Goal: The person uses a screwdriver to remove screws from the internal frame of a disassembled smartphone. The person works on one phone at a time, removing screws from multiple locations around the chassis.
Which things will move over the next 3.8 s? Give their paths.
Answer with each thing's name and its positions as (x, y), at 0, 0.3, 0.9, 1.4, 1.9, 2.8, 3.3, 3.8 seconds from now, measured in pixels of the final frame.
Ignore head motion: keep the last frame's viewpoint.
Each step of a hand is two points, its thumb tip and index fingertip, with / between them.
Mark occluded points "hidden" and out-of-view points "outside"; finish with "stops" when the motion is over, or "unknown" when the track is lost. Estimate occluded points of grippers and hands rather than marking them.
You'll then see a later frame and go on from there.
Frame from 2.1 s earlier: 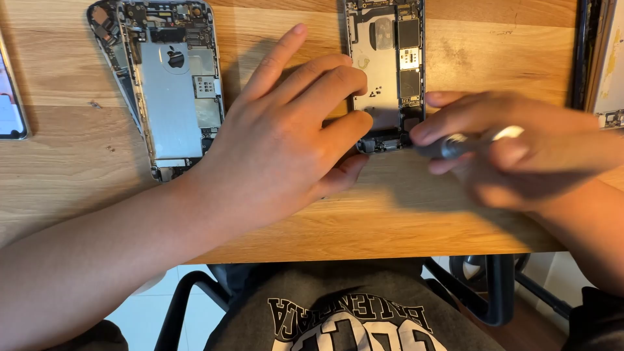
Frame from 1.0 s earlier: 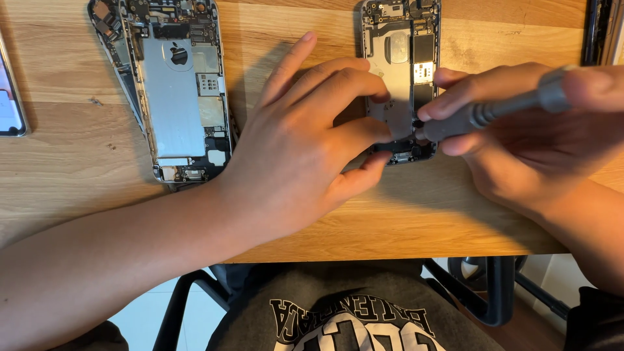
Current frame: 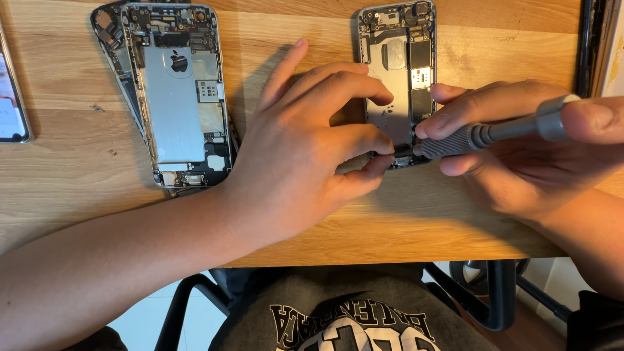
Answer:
silver precision screwdriver: (485, 135) (481, 133) (476, 145) (450, 164) (444, 170) (438, 198) (437, 186) (465, 114)
left hand: (388, 158)/(380, 159) (389, 158)/(378, 161) (376, 169)/(362, 165) (367, 168)/(357, 166) (372, 153)/(355, 166) (364, 155)/(353, 166) (358, 158)/(349, 173) (370, 163)/(358, 176)
right hand: (449, 150)/(479, 104) (451, 154)/(557, 105) (468, 173)/(541, 120) (489, 167)/(417, 155) (483, 183)/(425, 160) (473, 235)/(430, 180) (467, 211)/(415, 176) (458, 130)/(542, 75)

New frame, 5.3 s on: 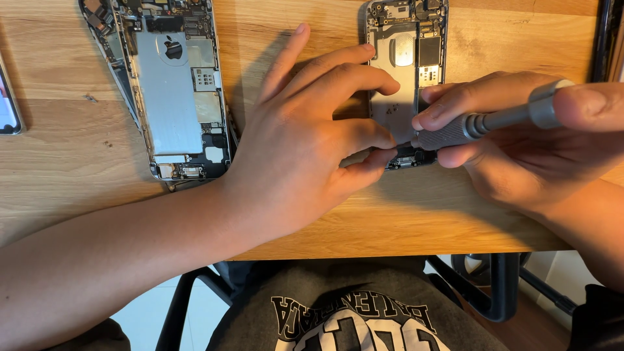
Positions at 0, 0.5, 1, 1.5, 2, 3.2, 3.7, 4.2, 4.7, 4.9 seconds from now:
silver precision screwdriver: (480, 123) (481, 123) (483, 124) (487, 128) (455, 157) (443, 179) (444, 175) (445, 174) (480, 84) (482, 83)
left hand: (393, 148)/(384, 154) (394, 147)/(387, 152) (395, 149)/(390, 151) (388, 152)/(376, 148) (376, 167)/(362, 166) (356, 151)/(351, 166) (353, 149)/(350, 171) (365, 156)/(353, 165) (377, 152)/(373, 162) (378, 150)/(374, 161)
right hand: (448, 144)/(471, 115) (444, 145)/(451, 120) (452, 141)/(477, 107) (459, 152)/(487, 115) (498, 158)/(426, 151) (485, 212)/(456, 166) (487, 201)/(500, 192) (487, 198)/(430, 162) (480, 108)/(580, 41) (471, 101)/(583, 39)

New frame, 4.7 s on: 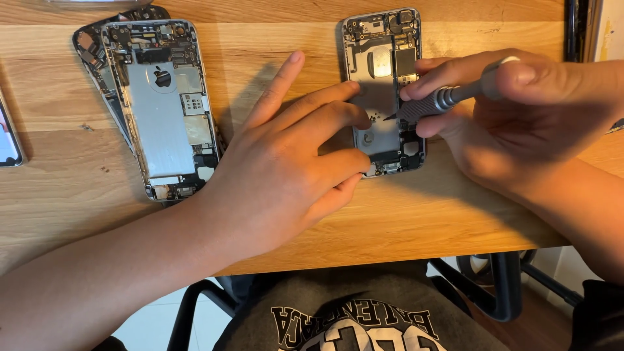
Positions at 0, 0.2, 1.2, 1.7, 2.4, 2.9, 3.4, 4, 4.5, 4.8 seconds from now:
silver precision screwdriver: (450, 96) (450, 95) (487, 105) (470, 123) (499, 131) (502, 132) (498, 133) (503, 133) (501, 136) (497, 145)
left hand: (359, 164)/(355, 174) (360, 162)/(356, 173) (380, 156)/(373, 156) (382, 160)/(383, 155) (385, 156)/(393, 147) (385, 157)/(394, 146) (382, 157)/(389, 152) (391, 160)/(382, 156) stops
right hand: (456, 116)/(526, 57) (446, 110)/(524, 58) (469, 136)/(468, 96) (452, 155)/(553, 84) (462, 142)/(456, 123) (469, 146)/(462, 121) (462, 149)/(455, 126) (471, 151)/(461, 120) (467, 150)/(461, 122) (453, 151)/(456, 136)

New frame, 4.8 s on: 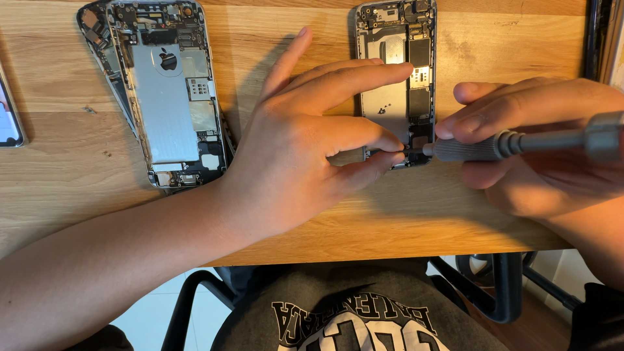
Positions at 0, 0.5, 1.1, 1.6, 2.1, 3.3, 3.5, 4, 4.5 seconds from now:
silver precision screwdriver: (515, 143) (522, 140) (475, 140) (462, 146) (521, 76) outside outside outside outside
small opened smartphone chassis: (396, 84) (396, 84) (396, 87) (400, 87) (396, 88) (405, 126) (406, 122) (401, 115) (397, 109)
left hand: (402, 152)/(394, 153) (394, 171)/(386, 149) (362, 166)/(358, 161) (361, 164)/(358, 156) (354, 154)/(366, 145) (368, 190)/(361, 189) (367, 184)/(362, 186) (361, 178)/(362, 175) (358, 171)/(355, 172)
right hand: (468, 149)/(472, 133) (480, 149)/(485, 128) (459, 164)/(573, 110) (476, 178)/(519, 138) (495, 101)/(484, 75) (482, 5)/outside (492, 20)/outside (512, 6)/outside (491, 25)/outside

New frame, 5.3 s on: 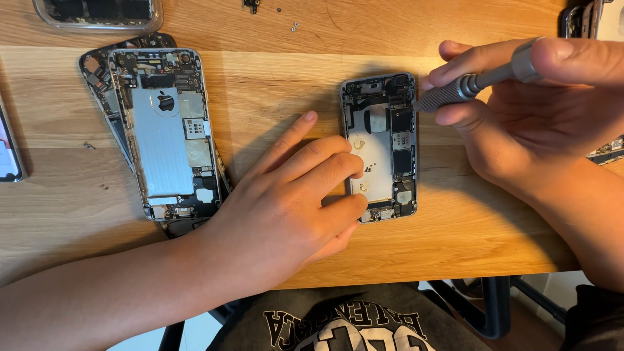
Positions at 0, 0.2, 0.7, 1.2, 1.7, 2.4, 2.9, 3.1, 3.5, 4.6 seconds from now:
silver precision screwdriver: (472, 85) (478, 67) (441, 56) (434, 58) (431, 74) (438, 82) (434, 83) (435, 80) (435, 40) (434, 32)
small opened smartphone chassis: (380, 147) (384, 150) (392, 159) stops
left hand: (349, 204)/(340, 208) (352, 211)/(347, 210) (358, 203)/(341, 218) (354, 201)/(338, 220) (353, 200)/(337, 220) (353, 204)/(340, 218) stops
right hand: (443, 102)/(553, 43) (443, 83)/(539, 11) (417, 78)/(493, 6) (409, 77)/(468, 20) (430, 93)/(483, 30) (417, 93)/(499, 50) (416, 89)/(492, 48) (417, 89)/(496, 48) (437, 60)/outside (424, 44)/(423, 48)

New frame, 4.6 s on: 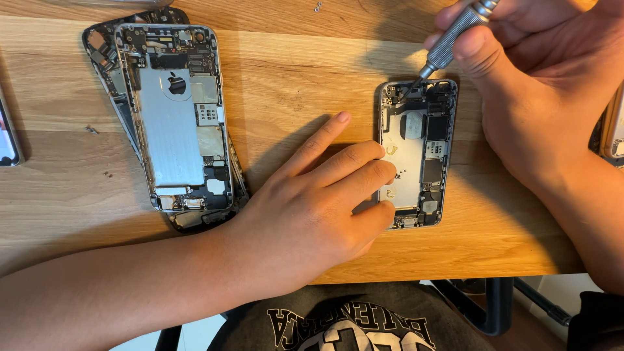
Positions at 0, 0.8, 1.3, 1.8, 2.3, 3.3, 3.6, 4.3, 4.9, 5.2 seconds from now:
silver precision screwdriver: (473, 18) (473, 19) (482, 50) (448, 108) (454, 101) (457, 97) (496, 84) (472, 117) (490, 112) (510, 113)
small opened smartphone chassis: (416, 154) (415, 153) (415, 153) (416, 155) (417, 154) (420, 157) (412, 146) (411, 111) (408, 116) (407, 120)
left hand: (374, 200)/(362, 216) (368, 196)/(356, 218) (365, 197)/(359, 216) (373, 200)/(363, 213) (373, 198)/(363, 215) (377, 200)/(362, 218) (371, 220)/(377, 207) (373, 191)/(378, 175) (393, 161)/(383, 156) (392, 156)/(377, 160)
right hand: (463, 30)/(457, 36) (461, 38)/(455, 30) (452, 77)/(474, 35) (483, 119)/(407, 88) (412, 148)/(504, 104) (478, 98)/(518, 81) (460, 95)/(581, 34) (459, 122)/(546, 70) (461, 139)/(479, 96) (485, 140)/(599, 38)

